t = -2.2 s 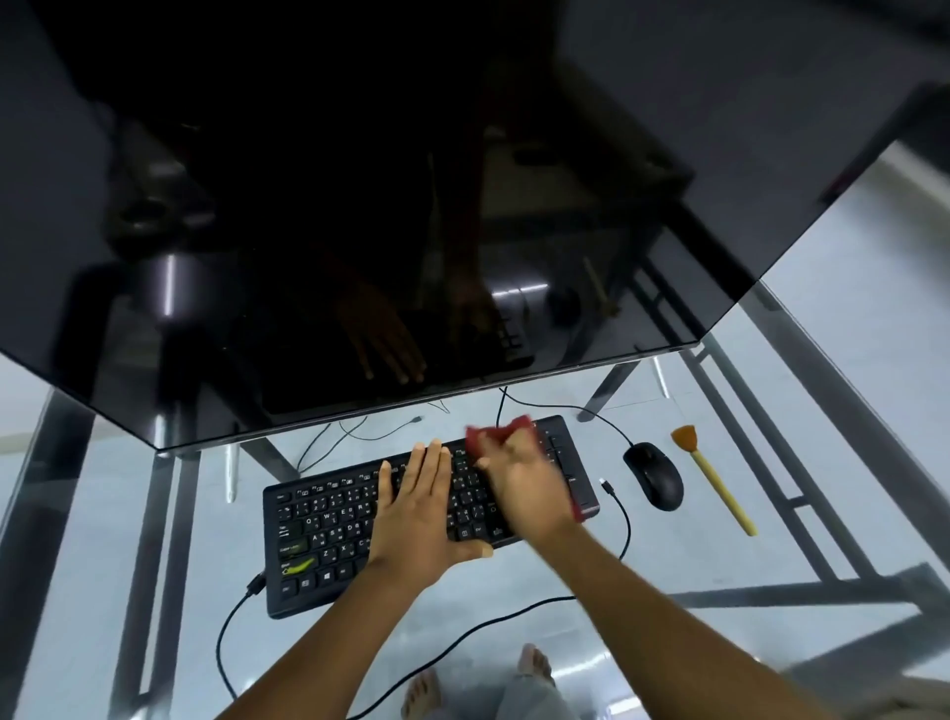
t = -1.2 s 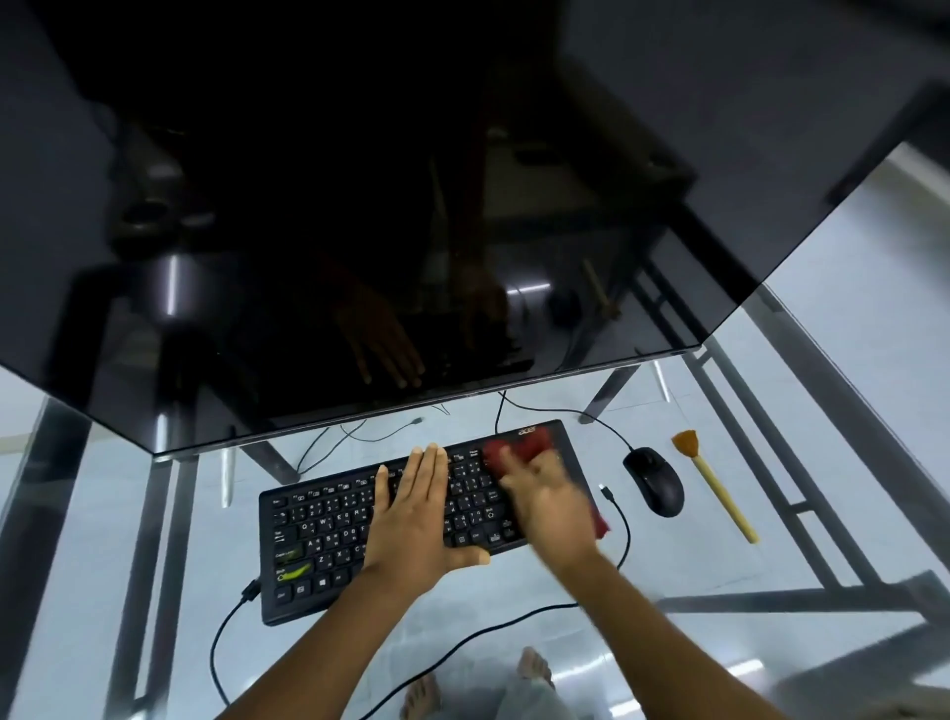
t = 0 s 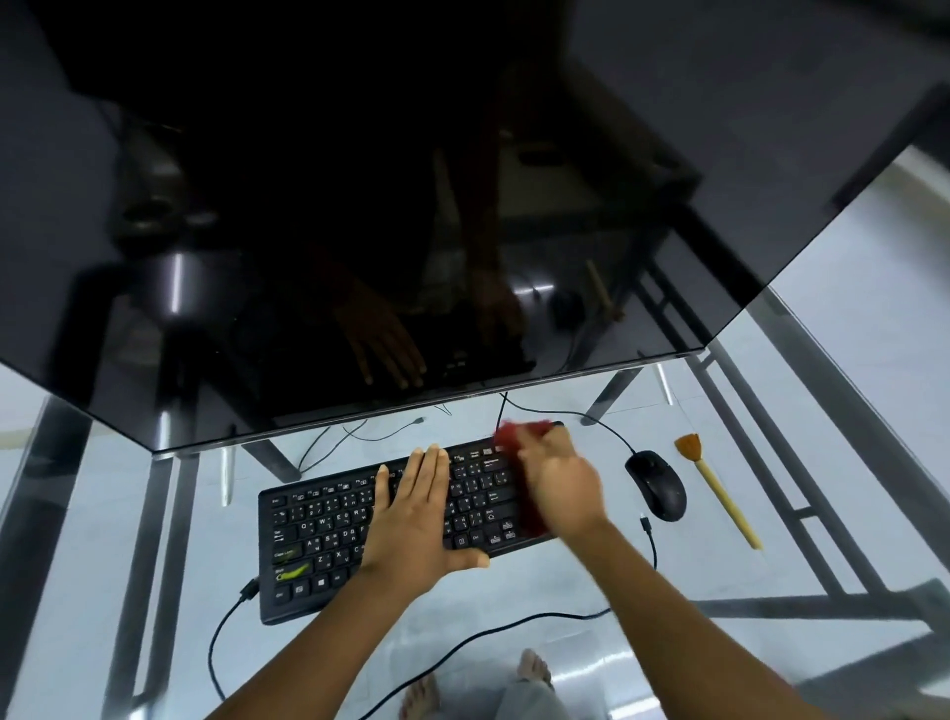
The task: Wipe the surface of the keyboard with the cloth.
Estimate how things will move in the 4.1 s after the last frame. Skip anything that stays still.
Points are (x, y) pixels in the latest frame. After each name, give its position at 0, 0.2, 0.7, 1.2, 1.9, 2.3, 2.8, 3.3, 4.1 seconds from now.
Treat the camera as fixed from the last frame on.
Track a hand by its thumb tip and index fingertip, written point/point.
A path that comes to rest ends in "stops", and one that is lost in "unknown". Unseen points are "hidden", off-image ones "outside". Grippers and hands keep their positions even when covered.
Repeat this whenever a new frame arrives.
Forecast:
red cloth: (522, 472) (515, 442) (503, 471) (557, 467) (541, 472) (518, 450) (427, 471) (421, 465) (419, 521)
left hand: (495, 551)/(438, 444) (495, 550)/(437, 443) (493, 551)/(438, 444) (494, 551)/(437, 445) (493, 552)/(438, 448) (429, 549)/(359, 449) (394, 586)/(326, 472) (395, 588)/(333, 486) (391, 584)/(326, 473)
right hand: (525, 452)/(516, 425) (494, 464)/(485, 435) (492, 493)/(493, 466) (565, 465)/(560, 445) (545, 438)/(543, 408) (529, 442)/(528, 407) (415, 533)/(420, 485) (434, 472)/(416, 434) (428, 561)/(406, 539)

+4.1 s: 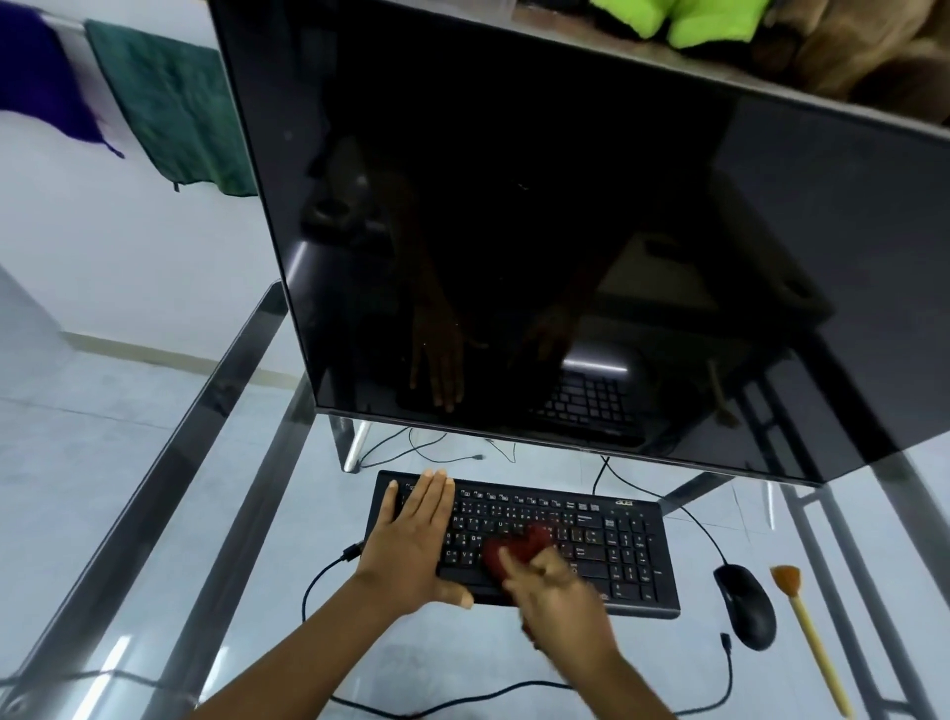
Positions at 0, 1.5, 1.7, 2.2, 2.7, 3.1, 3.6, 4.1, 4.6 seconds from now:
red cloth: (512, 548) (476, 498) (500, 521) (479, 531) (486, 560) (483, 569) (432, 476) (436, 520) (392, 538)
left hand: (479, 596)/(446, 473) (480, 598)/(450, 474) (481, 595)/(449, 473) (478, 604)/(440, 502) (473, 591)/(447, 469) (406, 588)/(372, 477) (407, 584)/(370, 476) (407, 585)/(374, 478) (404, 590)/(383, 482)
right hand: (511, 589)/(497, 560) (469, 509)/(464, 479) (512, 485)/(509, 471) (462, 574)/(455, 549) (481, 572)/(476, 564) (465, 524)/(462, 518) (415, 489)/(416, 487) (423, 472)/(428, 472) (380, 582)/(393, 577)

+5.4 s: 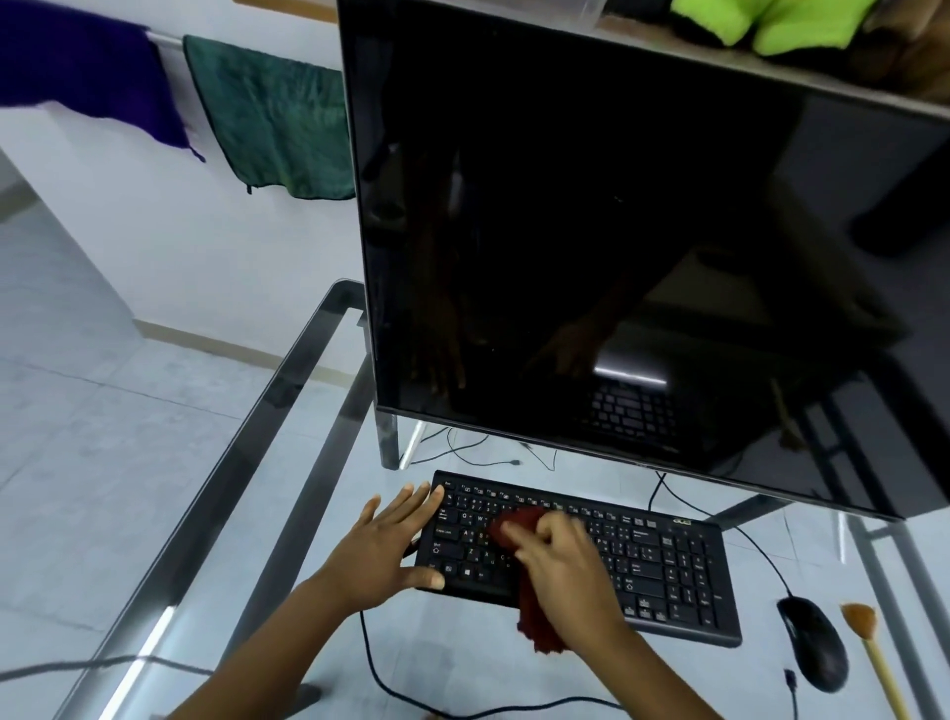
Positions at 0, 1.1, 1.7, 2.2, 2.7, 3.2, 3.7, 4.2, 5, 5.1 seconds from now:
red cloth: (522, 564) (481, 502) (455, 500) (499, 498) (459, 567) (492, 564) (549, 528) (579, 562) (623, 562) (678, 561)
left hand: (450, 580)/(439, 484) (451, 583)/(435, 482) (450, 578)/(426, 475) (452, 584)/(436, 481) (449, 585)/(434, 482) (451, 586)/(436, 480) (512, 559)/(476, 475) (544, 570)/(517, 500) (602, 593)/(583, 507) (599, 595)/(584, 508)
right hand: (504, 558)/(519, 544) (461, 499)/(482, 509) (438, 485)/(464, 492) (495, 460)/(501, 478) (445, 566)/(479, 581) (483, 565)/(516, 582) (557, 480)/(567, 509) (577, 513)/(585, 537) (620, 522)/(638, 553) (690, 502)/(692, 526)

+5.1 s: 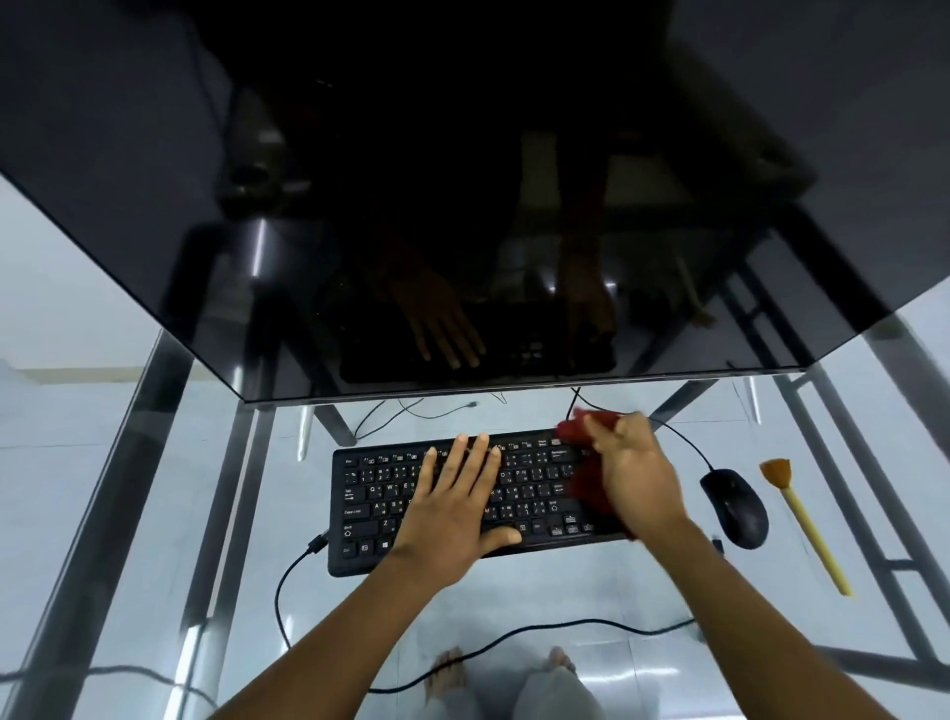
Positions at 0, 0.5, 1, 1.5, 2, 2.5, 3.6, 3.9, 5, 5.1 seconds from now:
red cloth: (588, 475) (579, 476) (570, 535) (587, 507) (520, 482) (565, 465) (574, 495) (521, 511) (391, 509) (382, 516)
left hand: (519, 529)/(494, 447) (519, 529)/(489, 456) (519, 534)/(489, 459) (518, 538)/(492, 456) (516, 538)/(484, 456) (517, 539)/(484, 452) (513, 539)/(483, 462) (456, 533)/(404, 441) (409, 550)/(357, 454) (409, 550)/(357, 454)
right hand: (589, 414)/(597, 436) (580, 437)/(589, 464) (566, 488)/(586, 514) (584, 467)/(606, 494) (506, 499)/(520, 505) (549, 448)/(562, 455) (567, 468)/(591, 493) (516, 519)/(532, 526) (389, 525)/(400, 519) (390, 521)/(384, 508)

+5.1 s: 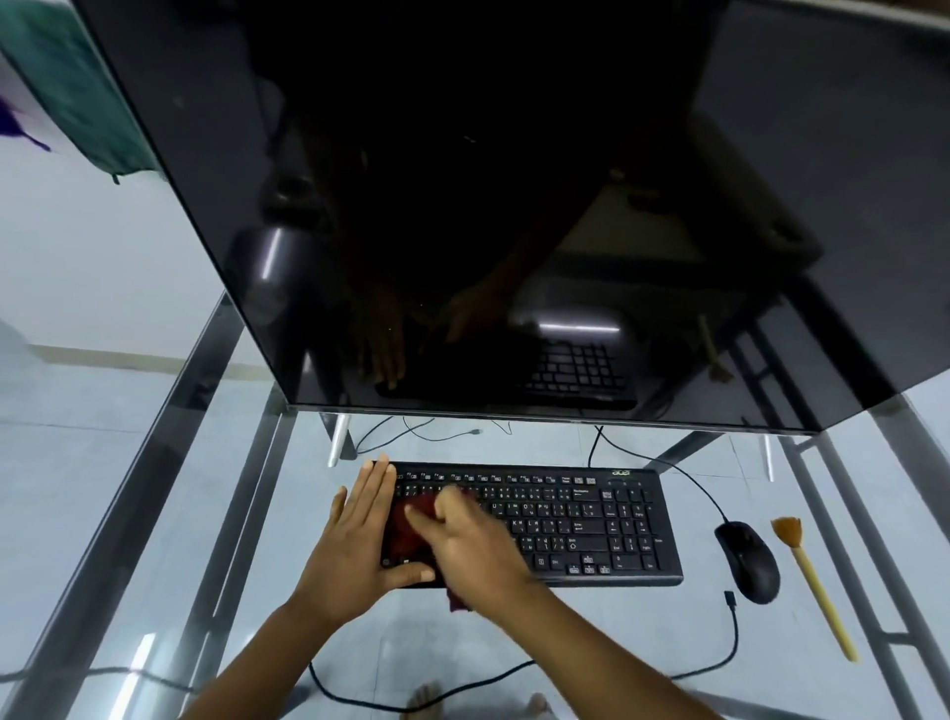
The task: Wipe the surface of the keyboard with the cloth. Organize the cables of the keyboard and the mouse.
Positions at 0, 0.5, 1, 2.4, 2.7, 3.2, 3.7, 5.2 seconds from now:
red cloth: (413, 530) (426, 478) (422, 521) (624, 516) (599, 530) (597, 546) (743, 525) (870, 599)
left hand: (437, 566)/(391, 466) (440, 572)/(390, 462) (436, 569)/(387, 463) (518, 554)/(507, 497) (520, 556)/(507, 497) (521, 556)/(507, 500) (739, 487)/(748, 468) (612, 511)/(597, 451)
right hand: (420, 536)/(415, 522) (430, 469)/(433, 468) (416, 538)/(424, 529) (633, 475)/(634, 496) (600, 503)/(623, 528) (618, 520)/(629, 506) (799, 490)/(808, 485) (679, 506)/(681, 457)

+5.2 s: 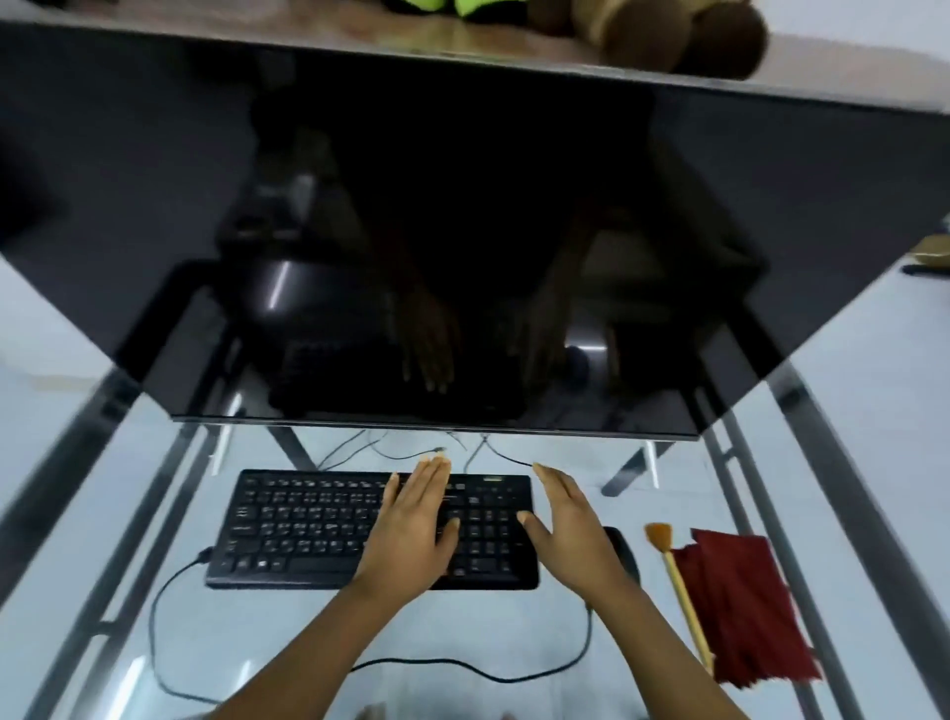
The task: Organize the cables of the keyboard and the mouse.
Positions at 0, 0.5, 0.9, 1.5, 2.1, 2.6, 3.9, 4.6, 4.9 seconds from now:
black keyboard: (377, 530) (382, 528) (387, 503) (383, 463) (380, 457) (371, 462) stops
black wired mouse: (623, 555) (623, 555) (623, 555) (623, 555) (623, 555) (589, 522) (602, 469) stops
loose black cable with plugs: (389, 661) (389, 661) (389, 661) (389, 661) (389, 661) (389, 661) (389, 661) (374, 664) (334, 627)
left hand: (456, 513)/(446, 455) (275, 568)/(245, 493) (263, 552)/(228, 487) (269, 494)/(240, 449) (269, 488)/(246, 453) (413, 514)/(407, 473) (345, 516)/(335, 471) (212, 527)/(202, 532) (250, 394)/(244, 384)
right hand: (523, 508)/(537, 461) (462, 580)/(504, 511) (480, 565)/(515, 519) (470, 503)/(504, 474) (483, 493)/(512, 467) (582, 538)/(589, 502) (455, 530)/(462, 496) (280, 517)/(282, 485) (221, 449)/(195, 462)

